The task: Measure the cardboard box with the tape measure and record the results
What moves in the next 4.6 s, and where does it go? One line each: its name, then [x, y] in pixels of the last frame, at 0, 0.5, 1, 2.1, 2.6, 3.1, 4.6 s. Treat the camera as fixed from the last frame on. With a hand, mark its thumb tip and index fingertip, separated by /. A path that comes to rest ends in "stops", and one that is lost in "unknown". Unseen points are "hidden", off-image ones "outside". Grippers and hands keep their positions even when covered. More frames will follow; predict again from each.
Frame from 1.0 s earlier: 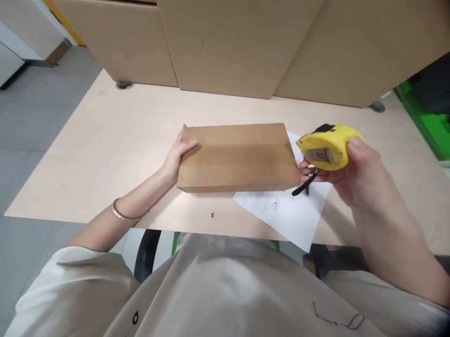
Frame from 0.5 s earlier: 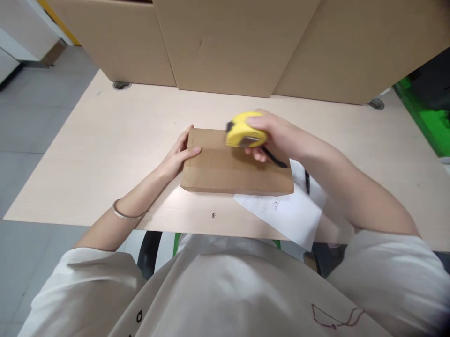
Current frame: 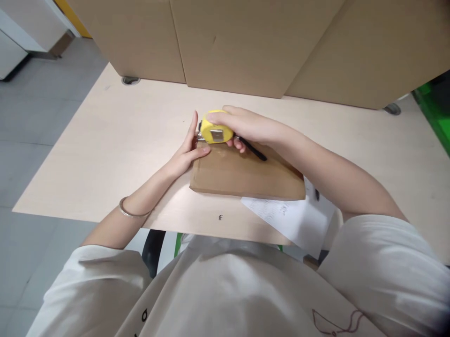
yellow tape measure: [216, 128] [329, 144] [323, 144] [230, 137] [257, 144] stops
black pen: [316, 193] [316, 193] [316, 193] [316, 193] [316, 193] [337, 152] [356, 170]
white sheet of paper: [297, 213] [297, 213] [297, 213] [297, 213] [297, 213] [297, 213] [309, 179]
left hand: [210, 150]/[210, 116] [209, 151]/[208, 120] [208, 149]/[205, 116] [206, 152]/[196, 113] [208, 147]/[203, 115] [238, 191]/[261, 182] [259, 243]/[271, 217]
right hand: [191, 115]/[217, 130] [325, 129]/[315, 144] [320, 126]/[310, 144] [222, 152]/[221, 127] [309, 145]/[313, 148] [325, 162]/[321, 158] [294, 171]/[310, 177]

